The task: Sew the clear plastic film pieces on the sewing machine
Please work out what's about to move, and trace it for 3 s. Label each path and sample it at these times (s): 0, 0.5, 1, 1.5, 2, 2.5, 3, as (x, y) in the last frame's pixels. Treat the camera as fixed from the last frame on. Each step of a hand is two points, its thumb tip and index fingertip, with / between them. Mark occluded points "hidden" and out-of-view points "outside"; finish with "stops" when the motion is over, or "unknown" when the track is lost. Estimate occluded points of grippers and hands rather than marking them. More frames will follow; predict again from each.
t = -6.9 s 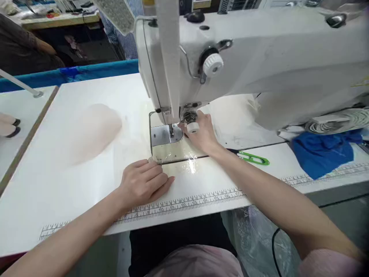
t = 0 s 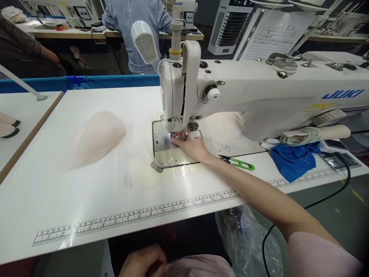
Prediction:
left hand: (168, 259)/(162, 268) (175, 213)/(178, 201) (174, 152)/(174, 146) (182, 169)/(181, 162) (186, 183)/(173, 189) stops
right hand: (171, 137)/(174, 137) (177, 145)/(179, 145) (179, 146)/(182, 148) (182, 133)/(182, 135) (183, 133)/(183, 135) (184, 131)/(183, 132) (188, 126)/(187, 129)

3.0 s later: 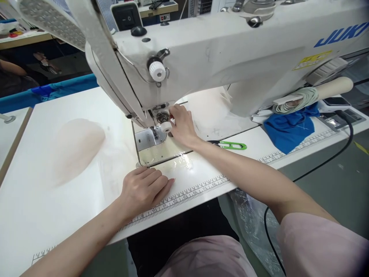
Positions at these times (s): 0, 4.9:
left hand: (171, 178)/(159, 188) (153, 211)/(158, 205)
right hand: (169, 117)/(168, 121) (200, 210)/(194, 214)

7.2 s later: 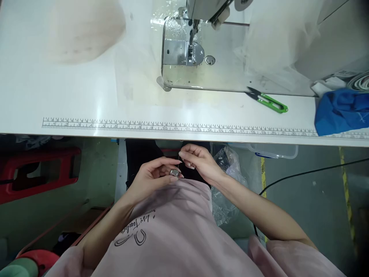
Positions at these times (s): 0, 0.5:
left hand: (177, 177)/(179, 163) (175, 169)/(178, 163)

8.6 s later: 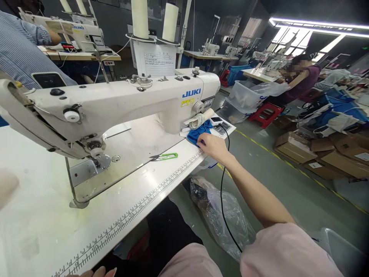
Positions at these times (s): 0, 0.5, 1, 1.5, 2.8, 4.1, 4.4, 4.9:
blue fabric scrap: (198, 134) (197, 138) (214, 126) (185, 134) (144, 186) (144, 185) (141, 185) (142, 181)
right hand: (198, 141)/(200, 142) (194, 139)/(192, 138) (226, 115)/(217, 113) (198, 114)/(193, 105) (109, 151)/(116, 153) (110, 147)/(115, 150) (110, 146)/(117, 150) (114, 148)/(114, 145)

